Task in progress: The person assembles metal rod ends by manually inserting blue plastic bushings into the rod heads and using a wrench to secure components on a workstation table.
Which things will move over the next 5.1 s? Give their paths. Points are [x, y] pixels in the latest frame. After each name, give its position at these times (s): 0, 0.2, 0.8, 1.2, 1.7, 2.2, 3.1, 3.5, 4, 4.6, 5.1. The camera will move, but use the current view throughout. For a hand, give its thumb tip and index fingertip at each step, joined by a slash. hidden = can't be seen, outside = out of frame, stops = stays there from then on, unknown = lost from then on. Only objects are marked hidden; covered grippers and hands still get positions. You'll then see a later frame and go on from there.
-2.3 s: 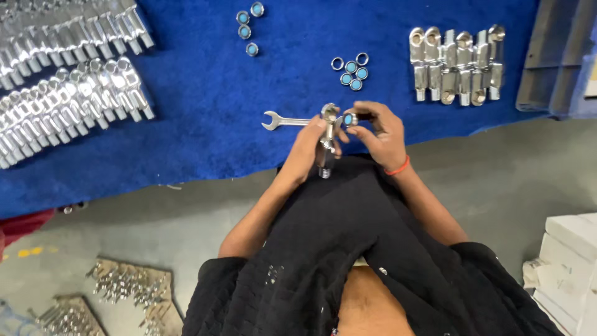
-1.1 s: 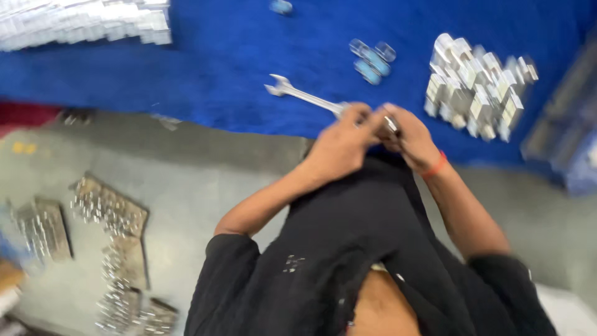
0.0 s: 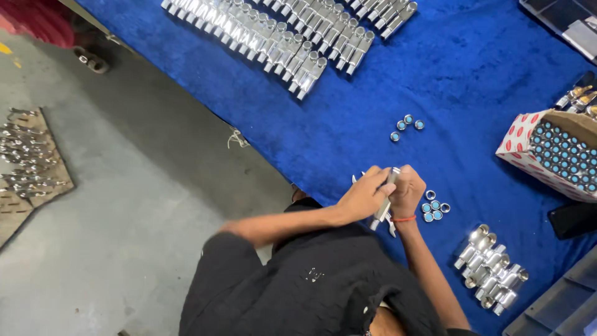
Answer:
chrome rod end body: [385, 198] [393, 194] [357, 179] [362, 180] [370, 183] [389, 197] [355, 174] [390, 196] [390, 189] [396, 195] [386, 204]
blue bushing in metal ring: hidden hidden [374, 168] [379, 174] [386, 184] [397, 201] [403, 193] [405, 189] [407, 176] [401, 200] hidden
double open-ended steel wrench: [373, 205] [378, 202] [391, 192] [467, 223] [412, 200] [436, 214] [417, 225] [411, 232] [426, 232] [449, 224] [454, 214]
left hand: [391, 187]/[393, 176] [388, 195]/[402, 174] [367, 184]/[372, 176] [370, 188]/[377, 179] [369, 196]/[383, 182] [382, 211]/[389, 195] [356, 184]/[362, 175] [402, 190]/[401, 190] [399, 187]/[406, 177] [386, 198]/[400, 191] [377, 215]/[377, 196]
right hand: [404, 167]/[401, 182] [413, 179]/[399, 186] [386, 196]/[394, 188] [453, 228]/[445, 220] [399, 200]/[396, 201] [414, 216]/[428, 211] [395, 212]/[396, 213] [408, 210]/[401, 207] [411, 218]/[408, 216] [412, 218]/[423, 218] [409, 217]/[425, 219]

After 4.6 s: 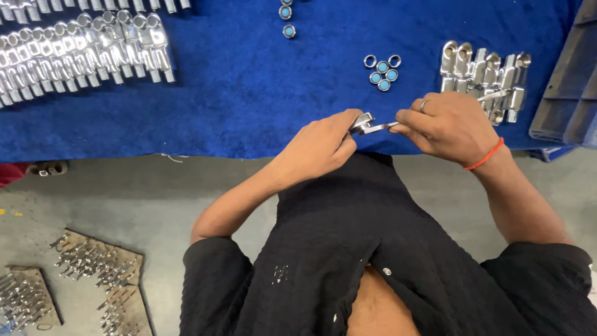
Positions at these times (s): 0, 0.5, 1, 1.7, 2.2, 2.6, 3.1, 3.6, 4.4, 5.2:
chrome rod end body: [357, 123] [359, 130] [334, 123] [296, 112] [304, 98] [298, 116] [301, 95] [295, 94] [308, 98] [287, 107]
double open-ended steel wrench: [434, 112] [433, 96] [400, 109] [335, 113] [328, 114] [325, 119] [331, 112] [324, 113] [331, 122] [313, 126]
left hand: [349, 136]/[360, 114] [359, 150]/[345, 130] [357, 156]/[345, 134] [298, 113]/[297, 102] [312, 104]/[313, 89] [299, 106]/[303, 100] [303, 91]/[312, 92] [297, 91]/[306, 91] [310, 96]/[317, 97] [288, 105]/[297, 104]
right hand: [393, 131]/[404, 121] [389, 132]/[408, 120] [389, 125]/[386, 124] [323, 96]/[323, 111] [321, 103]/[317, 106] outside outside outside [439, 134]/[394, 133] outside

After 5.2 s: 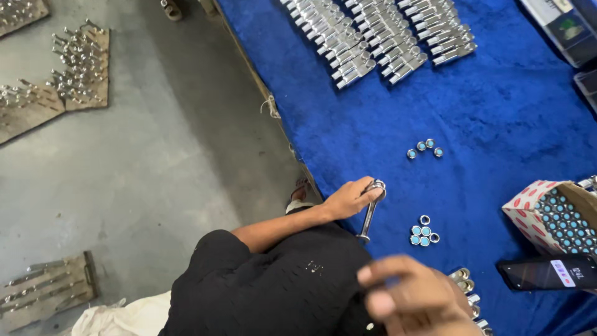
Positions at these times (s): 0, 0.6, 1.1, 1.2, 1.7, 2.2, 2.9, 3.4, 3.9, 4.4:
chrome rod end body: [375, 189] [381, 178] [383, 191] [383, 190] [375, 190] [375, 186] [400, 199] [384, 237] [348, 226] [380, 249]
double open-ended steel wrench: [370, 213] [382, 199] [387, 213] [387, 211] [383, 209] [382, 206] [416, 247] [405, 288] [345, 269] [392, 300]
black smartphone: [548, 273] [548, 273] [548, 273] [548, 273] [519, 252] [587, 248] stops
left hand: [380, 190]/[377, 194] [389, 177]/[387, 180] [398, 188]/[394, 192] [398, 186]/[393, 191] [391, 181]/[388, 187] [388, 176]/[387, 182] [400, 217]/[410, 199] [374, 237]/[383, 227] [343, 226]/[353, 221] [370, 248]/[378, 247]
right hand: outside outside [509, 267]/[520, 269] [507, 278]/[522, 281] [501, 256]/[504, 264] [429, 224]/[431, 220] [406, 235]/[411, 238] [391, 265]/[392, 277] [348, 249]/[342, 256] [385, 276]/[385, 275]

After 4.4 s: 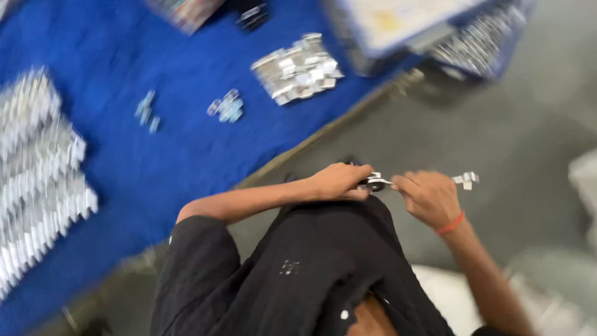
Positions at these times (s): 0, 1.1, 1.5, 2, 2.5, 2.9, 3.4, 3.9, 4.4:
chrome rod end body: [368, 179] [297, 201] [302, 200] [302, 189] [299, 176] [286, 157] [275, 158] [306, 156] [316, 172]
double open-ended steel wrench: [423, 182] [318, 156] [316, 153] [317, 143] [331, 148] [323, 138] [322, 120] [345, 126] [348, 145]
left hand: [365, 192]/[367, 179] [296, 189]/[300, 188] [297, 188]/[301, 187] [299, 178]/[304, 178] [304, 172]/[304, 168] [288, 155]/[287, 147] [291, 153]/[272, 142] [318, 158]/[306, 146] [323, 171]/[315, 162]
right hand: [394, 186]/[393, 185] [346, 66]/[343, 65] outside outside [312, 166]/[314, 163] [305, 148]/[305, 148] [307, 143]/[305, 137] [330, 149]/[329, 143] [333, 164]/[333, 162]

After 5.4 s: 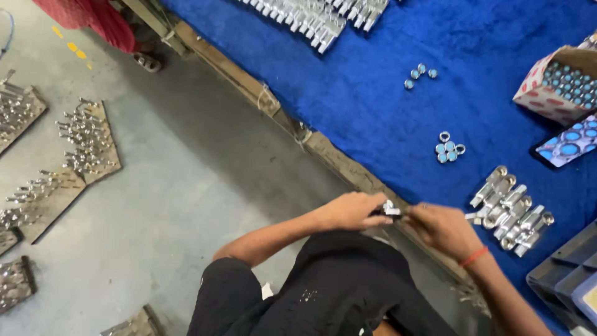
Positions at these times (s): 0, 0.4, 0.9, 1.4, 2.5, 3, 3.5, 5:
chrome rod end body: [382, 208] [374, 168] [374, 172] [402, 181] [401, 188] [374, 159] [392, 178] [375, 159]
blue bushing in metal ring: hidden hidden hidden hidden hidden hidden [397, 181] [391, 143]
double open-ended steel wrench: [435, 215] [409, 156] [416, 159] [478, 201] [441, 201] [414, 170] [462, 160] [526, 161]
left hand: [389, 218]/[384, 204] [386, 177]/[380, 159] [388, 185]/[385, 163] [409, 194]/[408, 179] [402, 192]/[407, 181] [378, 161]/[381, 149] [392, 194]/[393, 174] [397, 154]/[390, 154]
right hand: [407, 218]/[407, 212] [396, 183]/[396, 177] [392, 189]/[394, 184] [424, 200]/[427, 194] [403, 202]/[395, 207] [378, 176]/[375, 176] [420, 203]/[428, 197] [484, 157]/[487, 157]

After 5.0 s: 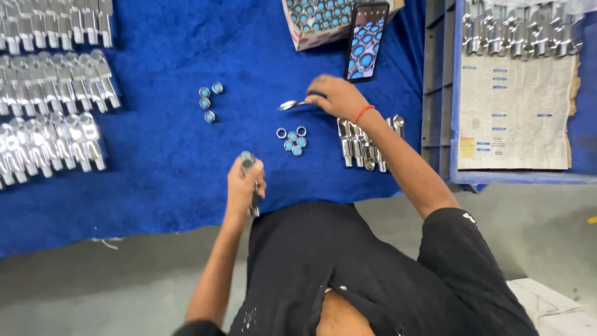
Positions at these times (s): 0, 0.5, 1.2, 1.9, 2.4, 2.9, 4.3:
chrome rod end body: [251, 184] [249, 200] [250, 200] [248, 198] [271, 190] [258, 179] [313, 192]
blue bushing in metal ring: [247, 161] [241, 180] [245, 180] [245, 177] [273, 167] [262, 172] hidden
double open-ended steel wrench: [319, 101] [294, 78] [294, 78] [294, 78] [294, 78] [254, 89] [339, 176]
black smartphone: [367, 41] [366, 31] [376, 43] [384, 41] [358, 65] [358, 78] [358, 78]
left hand: [259, 163]/[256, 167] [255, 181]/[253, 183] [257, 182]/[255, 182] [256, 182]/[254, 174] [273, 179]/[278, 167] [261, 182]/[260, 163] [314, 205]/[305, 190]
right hand: [316, 92]/[319, 89] [366, 62]/[379, 40] [370, 59]/[392, 34] [367, 67]/[402, 43] [361, 70]/[376, 54] [260, 92]/[262, 87] [336, 186]/[338, 186]

